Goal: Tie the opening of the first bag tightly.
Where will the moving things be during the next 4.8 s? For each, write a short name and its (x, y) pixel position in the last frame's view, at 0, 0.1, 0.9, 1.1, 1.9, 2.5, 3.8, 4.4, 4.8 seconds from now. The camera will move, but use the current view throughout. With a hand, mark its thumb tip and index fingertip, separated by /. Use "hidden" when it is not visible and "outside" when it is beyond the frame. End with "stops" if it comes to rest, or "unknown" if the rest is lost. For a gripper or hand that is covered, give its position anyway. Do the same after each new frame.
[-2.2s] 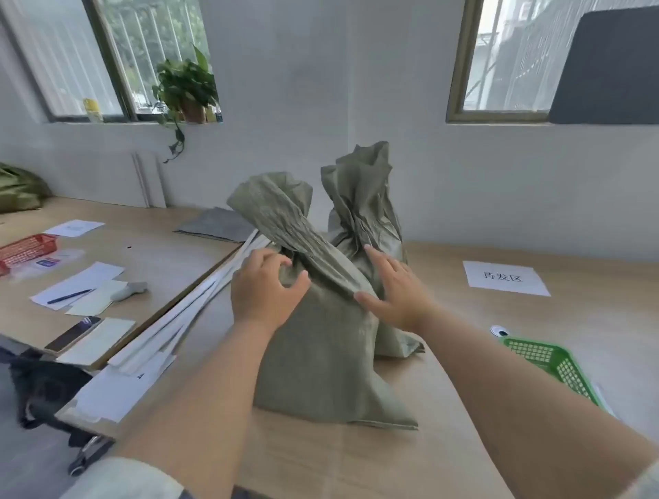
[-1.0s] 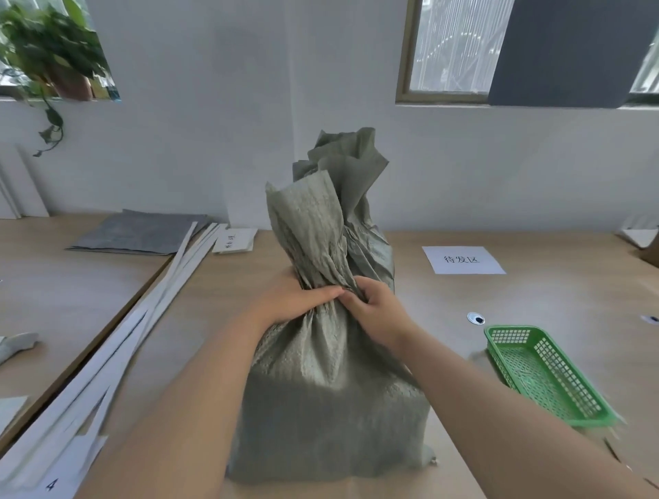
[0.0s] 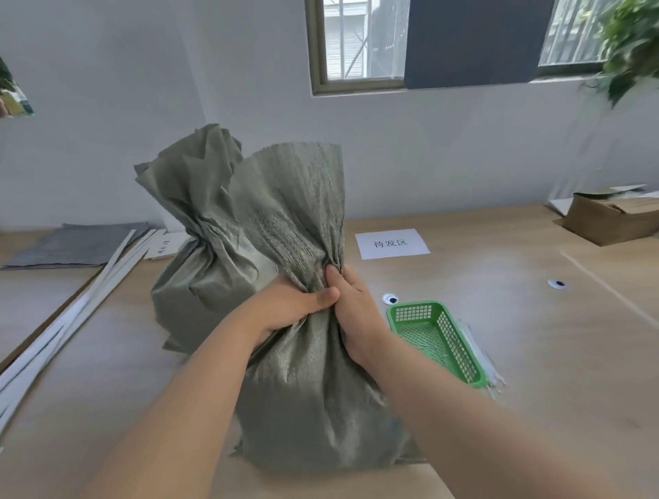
gray-green woven sack: (314, 355) (329, 357) (402, 343) (409, 335) (416, 302) (413, 301) (397, 334) (391, 343) (393, 335)
white zip tie: hidden hidden hidden hidden hidden hidden (498, 328) (460, 307) (432, 291)
left hand: (350, 285)/(339, 273) (370, 300)/(355, 276) (422, 271)/(417, 273) (433, 264)/(422, 262) (428, 253)/(418, 256) (428, 255)/(417, 257) (412, 261)/(403, 270) (400, 246)/(382, 242) (405, 253)/(400, 251)
right hand: (321, 263)/(308, 269) (340, 269)/(326, 263) (452, 267)/(441, 259) (495, 303)/(485, 302) (480, 365)/(486, 367) (480, 364)/(486, 368) (525, 333)/(527, 339) (426, 272)/(416, 277) (406, 269)/(397, 277)

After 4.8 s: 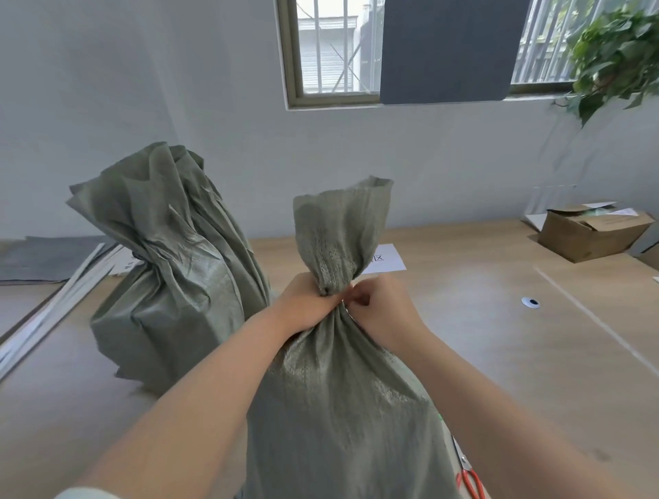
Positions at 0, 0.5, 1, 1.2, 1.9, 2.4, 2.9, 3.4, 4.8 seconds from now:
gray-green woven sack: (338, 376) (335, 372) (327, 377) (325, 376) (325, 371) (322, 369) (323, 365) (326, 372) (330, 372)
white zip tie: (385, 324) (342, 302) (337, 310) (336, 312) (337, 310) (334, 304) (310, 305) (305, 318) (339, 314)
left hand: (353, 285)/(350, 282) (349, 288)/(340, 276) (347, 305)/(335, 293) (354, 314)/(333, 302) (338, 310)/(322, 295) (345, 308)/(322, 291) (331, 310)/(332, 305) (336, 302)/(340, 302) (339, 311)/(341, 305)
right hand: (355, 303)/(346, 310) (353, 301)/(345, 306) (345, 314)/(337, 312) (344, 316)/(337, 315) (345, 311)/(335, 309) (340, 310)/(333, 307) (342, 304)/(331, 304) (297, 328)/(333, 315) (348, 302)/(343, 316)

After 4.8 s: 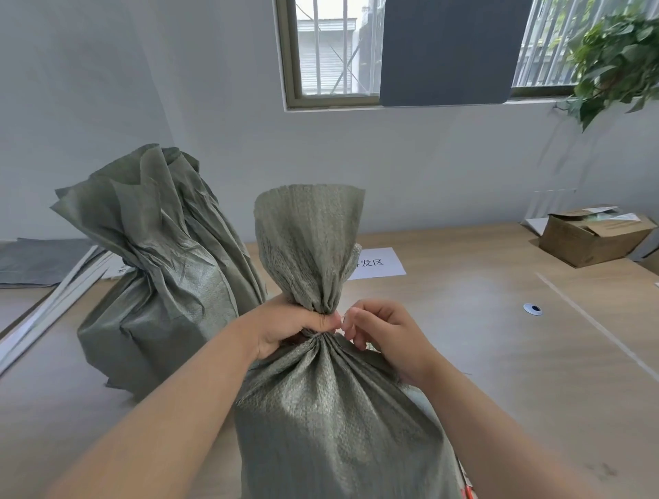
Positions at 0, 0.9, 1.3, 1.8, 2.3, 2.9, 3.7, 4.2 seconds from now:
left hand: (339, 325)/(341, 318) (337, 333)/(339, 333) (338, 331)/(340, 330) stops
right hand: (348, 316)/(344, 331) (347, 330)/(339, 323) stops

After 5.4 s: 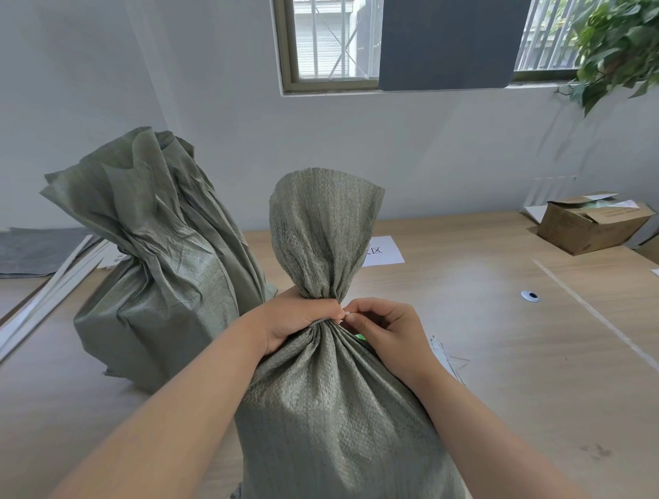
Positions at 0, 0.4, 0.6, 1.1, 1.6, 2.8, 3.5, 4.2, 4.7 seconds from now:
right hand: (348, 318)/(342, 317) (350, 318)/(346, 315) (352, 316)/(351, 320) (351, 314)/(352, 322) (360, 317)/(359, 326) (346, 315)/(372, 319) (344, 322)/(365, 328) (364, 312)/(378, 327) (459, 435)/(457, 439)

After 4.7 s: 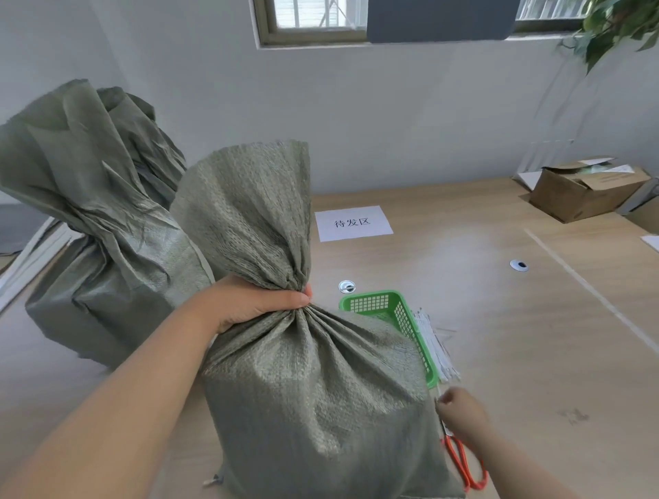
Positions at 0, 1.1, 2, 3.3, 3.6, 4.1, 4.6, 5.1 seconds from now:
white zip tie: (312, 294) (313, 277) (327, 274) hidden hidden hidden hidden (324, 126)
red-handled scissors: (453, 442) (479, 333) (322, 337) (389, 328) (450, 355) (455, 433) (448, 437) (447, 436)
left hand: (310, 300)/(313, 293) (312, 295)/(311, 285) (302, 290)/(290, 271) (303, 308)/(293, 283) (308, 311)/(290, 282) (311, 303)/(291, 276) (313, 296)/(292, 269) (274, 277)/(269, 271)
right hand: (442, 408)/(440, 411) (465, 329)/(465, 330) (302, 303)/(316, 330) (364, 307)/(375, 325) (438, 351)/(444, 351) (462, 438)/(457, 430) (457, 447)/(451, 442) (407, 370)/(401, 327)

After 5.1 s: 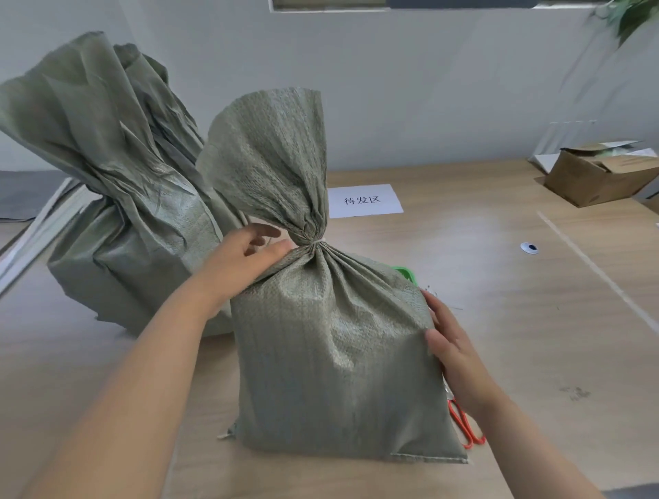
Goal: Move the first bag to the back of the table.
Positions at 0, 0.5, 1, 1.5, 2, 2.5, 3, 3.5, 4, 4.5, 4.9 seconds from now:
gray-green woven sack: (329, 314) (329, 324) (326, 243) (352, 116) (347, 124) (348, 140) stops
left hand: (294, 238)/(287, 235) (266, 420)/(270, 355) (251, 311)/(255, 271) (307, 132)/(289, 122) (320, 140)/(311, 128) (327, 160)/(314, 148) (326, 169)/(313, 152) (324, 174)/(309, 153) (319, 185)/(296, 160) (303, 240)/(297, 214) (266, 300)/(264, 273)
right hand: (421, 333)/(415, 294) (391, 397)/(397, 354) (391, 294)/(405, 275) (412, 123)/(411, 126) (387, 137)/(388, 131) (380, 160)/(383, 147) (379, 160)/(382, 147) (381, 162)/(383, 149) (387, 170)/(397, 150) (372, 218)/(373, 196) (357, 287)/(356, 261)

